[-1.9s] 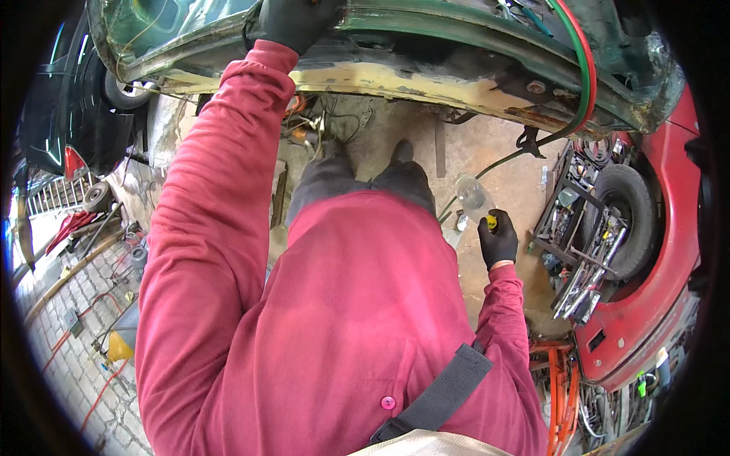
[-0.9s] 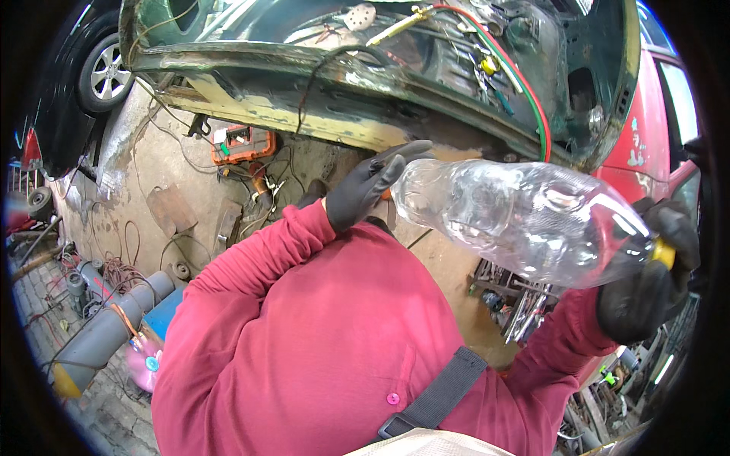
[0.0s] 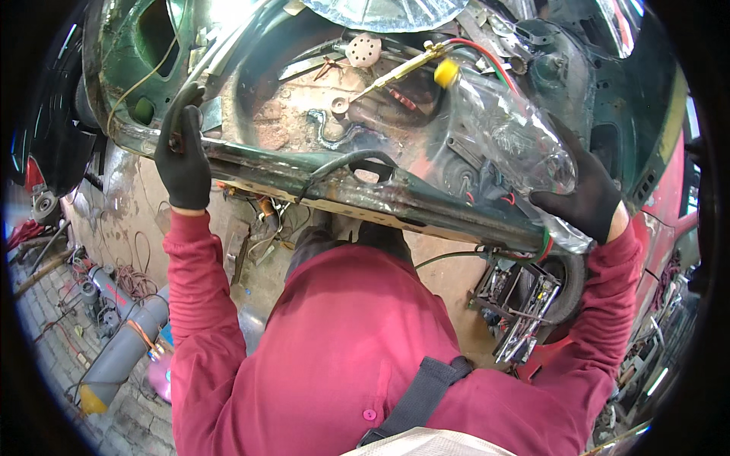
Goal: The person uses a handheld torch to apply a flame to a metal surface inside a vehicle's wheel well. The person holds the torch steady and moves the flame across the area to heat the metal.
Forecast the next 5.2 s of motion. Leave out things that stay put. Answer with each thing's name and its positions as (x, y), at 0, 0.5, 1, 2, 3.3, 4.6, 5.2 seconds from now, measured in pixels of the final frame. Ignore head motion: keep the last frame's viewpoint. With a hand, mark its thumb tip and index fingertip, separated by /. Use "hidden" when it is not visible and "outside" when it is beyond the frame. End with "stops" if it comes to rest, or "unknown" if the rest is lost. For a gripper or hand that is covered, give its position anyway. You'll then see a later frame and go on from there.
clear plastic bottle with yellow cap: (513, 148) (474, 156) (438, 147) (313, 37) (307, 16) (563, 131) (572, 126)
small orange lighter: (177, 140) (193, 132) (199, 128) (189, 140) (190, 142) (183, 139) (185, 138)
left hand: (188, 111)/(192, 88) (202, 101)/(205, 90) (205, 102)/(204, 90) (191, 112)/(175, 92) (189, 111)/(183, 92) (186, 106)/(185, 93) (187, 105)/(185, 90)
right hand: (542, 197)/(553, 113) (510, 172)/(487, 132) (473, 163)/(448, 120) (319, 71)/(321, 25) (299, 36)/(329, 3) (579, 128)/(574, 139) (476, 66)/(483, 43)

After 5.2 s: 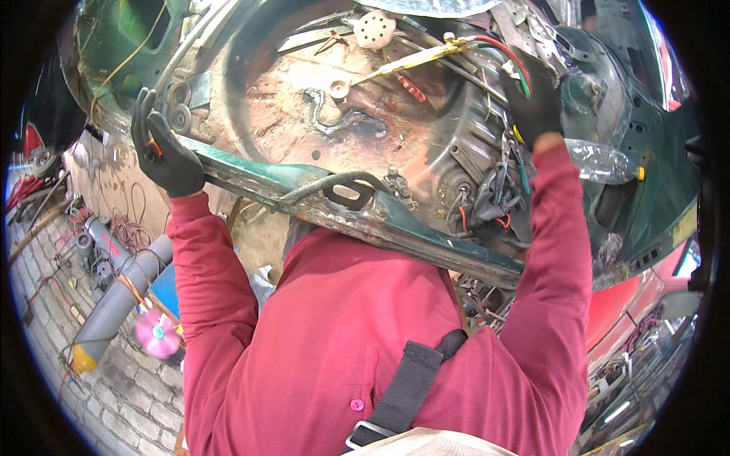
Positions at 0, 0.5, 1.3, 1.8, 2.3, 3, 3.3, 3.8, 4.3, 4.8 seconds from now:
brass gas torch with hoses: (413, 60) (416, 62) (589, 137) outside (288, 303) (247, 292) (259, 310) (236, 288) (240, 276) (244, 291)
small orange lighter: (153, 149) (155, 150) (168, 125) (168, 123) (172, 118) (163, 118) (139, 146) (175, 208) hidden hidden
left hand: (152, 114)/(152, 93) (152, 117)/(155, 92) (169, 98)/(160, 85) (172, 108)/(191, 90) (154, 111)/(172, 86) (134, 105)/(153, 90) (110, 112)/(131, 138) (146, 172)/(174, 200) (227, 263)/(254, 228) (299, 312)/(316, 283)
right hand: (502, 76)/(517, 50) (465, 57)/(449, 31) (682, 224)/(693, 155) (466, 427)/(530, 405) (323, 376)/(341, 368) (296, 378)/(304, 375) (322, 377)/(338, 368) (310, 363)/(314, 352) (303, 357)/(311, 349) (350, 344)/(360, 319)

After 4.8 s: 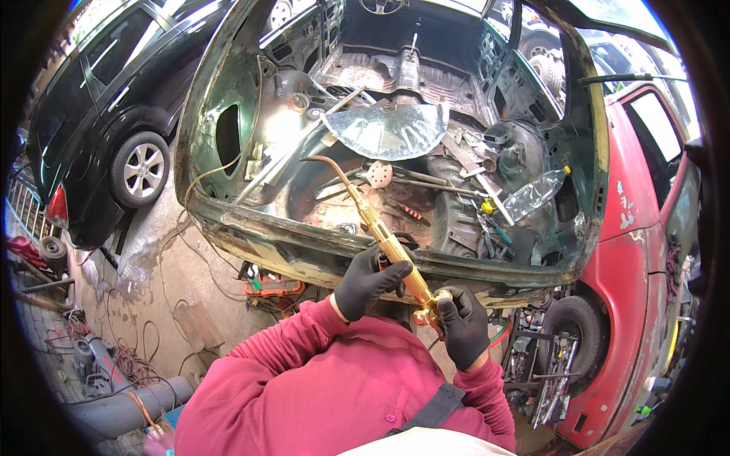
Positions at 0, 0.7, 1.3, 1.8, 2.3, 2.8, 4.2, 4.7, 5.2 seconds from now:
brass gas torch with hoses: (383, 237) (391, 234) (422, 234) (426, 231) (427, 229) (439, 239) (452, 245) (462, 230) (507, 174)
small orange lighter: hidden hidden (357, 200) (359, 196) (365, 202) (371, 207) (445, 258) (466, 294) (355, 232)
left hand: (409, 263)/(409, 260) (411, 254)/(412, 255) (343, 171)/(368, 181) (375, 204)/(381, 219) (406, 212)/(422, 227) (375, 210)/(388, 215) (468, 261)/(458, 272) (479, 311)/(485, 277) (377, 226)/(373, 206)
right hand: (441, 300)/(440, 293) (420, 321)/(428, 292) (449, 322)/(456, 294) (457, 319)/(464, 290) (458, 313)/(462, 280) (470, 322)/(473, 288) (490, 298)/(488, 290) (501, 276)/(498, 274) (570, 213)/(563, 208)

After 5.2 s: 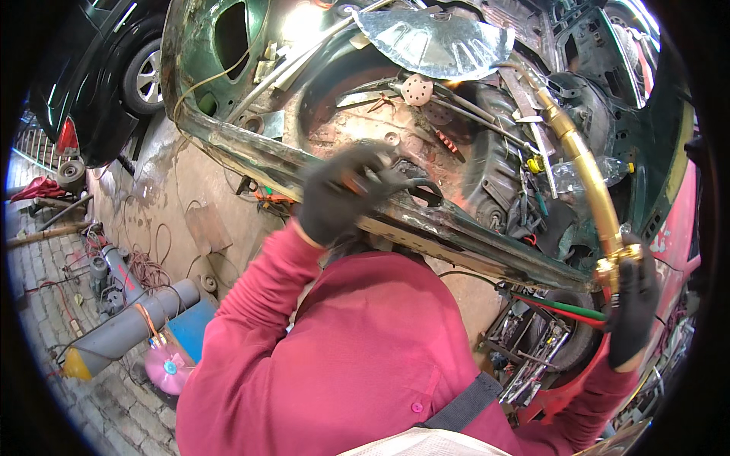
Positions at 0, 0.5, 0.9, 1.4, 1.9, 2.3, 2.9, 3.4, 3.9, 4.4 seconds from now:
brass gas torch with hoses: (577, 154) (530, 49) (416, 101) (404, 134) (406, 145) stops
small orange lighter: (351, 182) (244, 95) (228, 109) stops
left hand: (384, 178)/(383, 149) (250, 87)/(246, 87) (245, 94)/(239, 94) stops
right hand: (633, 254)/(625, 235) (584, 86)/(576, 66) (469, 118)/(469, 108) (443, 156)/(446, 144) (440, 166)/(443, 154) stops

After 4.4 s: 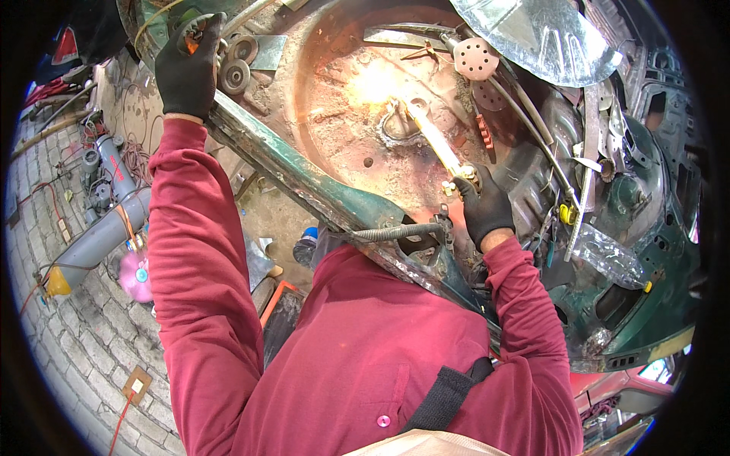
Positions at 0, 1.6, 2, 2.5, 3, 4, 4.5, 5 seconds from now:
brass gas torch with hoses: (431, 135) hidden (440, 80) (433, 118) stops

